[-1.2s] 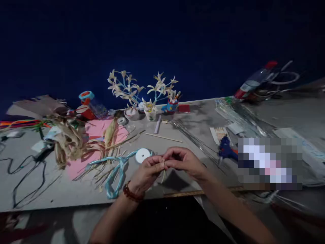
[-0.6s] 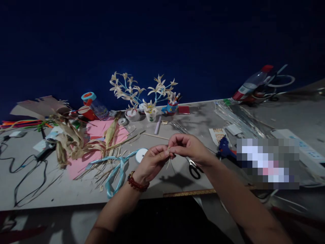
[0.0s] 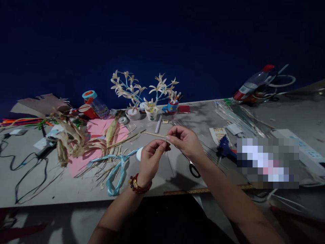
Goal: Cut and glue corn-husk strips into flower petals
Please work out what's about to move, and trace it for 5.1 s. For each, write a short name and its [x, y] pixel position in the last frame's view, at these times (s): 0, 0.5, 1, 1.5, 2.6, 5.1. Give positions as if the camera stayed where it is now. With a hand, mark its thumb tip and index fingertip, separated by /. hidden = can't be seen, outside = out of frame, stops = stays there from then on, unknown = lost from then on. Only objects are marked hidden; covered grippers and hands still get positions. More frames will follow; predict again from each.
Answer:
thin wire with corn-husk tip: [168, 155] [167, 157] [156, 154] [151, 155] [153, 160] [157, 163]
left hand: [166, 143]/[168, 146] [166, 146]/[167, 150] [156, 147]/[156, 149] [150, 145]/[150, 147] [153, 150]/[154, 153] [158, 152]/[157, 155]
right hand: [165, 137]/[169, 137] [164, 143]/[168, 143] [173, 153]/[172, 153] [208, 156]/[203, 157] [239, 154]/[236, 152] unknown

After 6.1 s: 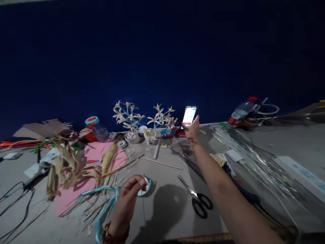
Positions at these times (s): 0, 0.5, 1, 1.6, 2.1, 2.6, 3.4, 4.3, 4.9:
thin wire with corn-husk tip: [143, 195] [147, 191] [150, 202] [151, 207] [152, 205] [159, 199] [153, 199] [153, 202] [153, 202]
smartphone: [189, 116] [184, 120] stops
blue hot glue gun: [233, 178] [233, 178] [233, 178] [231, 181] [250, 171] [219, 201] [180, 210] [179, 213] [179, 213]
left hand: [144, 180]/[144, 185] [148, 178]/[148, 183] [150, 186]/[150, 189] [150, 193]/[150, 197] [151, 190]/[152, 194] [158, 185]/[158, 189] [154, 186]/[155, 191] [155, 188]/[155, 194] [154, 188]/[154, 194]

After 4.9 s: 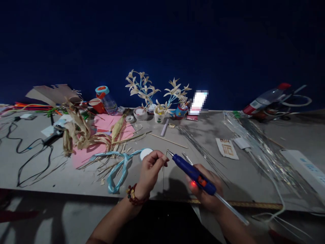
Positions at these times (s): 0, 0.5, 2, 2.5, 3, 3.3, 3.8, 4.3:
thin wire with corn-husk tip: [164, 167] [164, 166] [158, 164] [152, 163] [151, 163] [154, 165] [157, 166] [159, 167]
blue hot glue gun: [194, 175] [195, 175] [217, 161] [242, 160] [235, 158] [238, 162] stops
left hand: [166, 156]/[165, 161] [166, 156]/[166, 161] [158, 154]/[157, 158] [151, 153]/[150, 157] [150, 152]/[149, 157] [153, 154]/[152, 160] [157, 155]/[156, 161] [161, 157]/[159, 162]
right hand: [188, 178]/[189, 178] [189, 180]/[189, 179] [216, 168]/[215, 161] [240, 153]/[241, 156] [229, 160]/[228, 157] [182, 161]/[178, 159] [168, 156]/[166, 157] [171, 154]/[169, 154]

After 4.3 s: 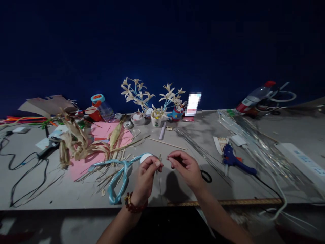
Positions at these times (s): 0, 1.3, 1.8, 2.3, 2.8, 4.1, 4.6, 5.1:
thin wire with corn-husk tip: [159, 171] [165, 175] [164, 175] [165, 175] [165, 175] [155, 159] [156, 148] [153, 147]
left hand: [160, 161]/[159, 166] [167, 166]/[166, 171] [167, 166]/[165, 170] [167, 166]/[166, 170] [167, 166]/[166, 170] [159, 154]/[157, 159] [158, 148]/[156, 151] [153, 147]/[153, 149]
right hand: [170, 158]/[169, 158] [169, 157]/[170, 162] [168, 157]/[170, 161] [168, 157]/[171, 162] [170, 157]/[170, 161] [177, 167]/[176, 168] [177, 173]/[176, 177] [177, 173]/[175, 177]

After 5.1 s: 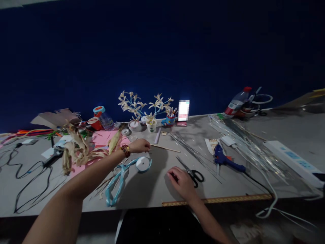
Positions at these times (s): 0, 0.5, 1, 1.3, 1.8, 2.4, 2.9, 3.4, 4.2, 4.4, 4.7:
thin wire with corn-husk tip: [148, 150] [153, 151] [157, 152] [159, 153] [159, 154] [163, 153] stops
left hand: [148, 150]/[148, 152] [154, 151]/[155, 149] [161, 153]/[162, 150] [160, 152]/[160, 153] [160, 152]/[160, 152] [164, 150]/[165, 152] [156, 162]/[156, 164] [153, 203]/[157, 198] [160, 214]/[170, 218] [144, 209]/[154, 204] [73, 183]/[60, 178]
right hand: [169, 173]/[169, 177] [169, 173]/[168, 177] [169, 173]/[168, 177] [169, 174]/[169, 178] [169, 173]/[168, 178] [169, 173]/[168, 178] [171, 174]/[169, 175] [170, 175]/[169, 177] [149, 192]/[138, 189] [164, 190]/[154, 188] [196, 174]/[197, 169]

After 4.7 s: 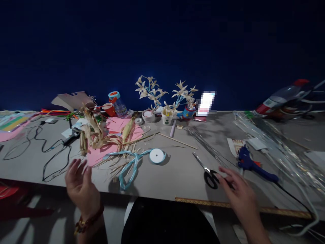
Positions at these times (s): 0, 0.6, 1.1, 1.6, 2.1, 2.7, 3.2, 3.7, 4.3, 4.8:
long yellow-green corn-husk strip: [142, 138] [142, 138] [142, 138] [161, 149] [171, 153] [168, 151] [167, 149] [141, 139] [141, 131] [141, 131]
left hand: [91, 166]/[79, 159] [166, 205]/[178, 210] [136, 139]/[136, 142] [149, 155]/[151, 156] [164, 161]/[160, 162] [163, 162]/[163, 163] [161, 159]/[163, 162] [138, 144]/[140, 144] [128, 141]/[128, 144] [128, 136]/[129, 138]
right hand: [218, 176]/[218, 170] [154, 186]/[146, 181] [177, 161]/[175, 163] [161, 161]/[160, 163] [164, 158]/[166, 162] [165, 161]/[167, 167] [166, 161]/[167, 165] [166, 161]/[164, 163] [167, 163]/[166, 166] [168, 162]/[167, 166]

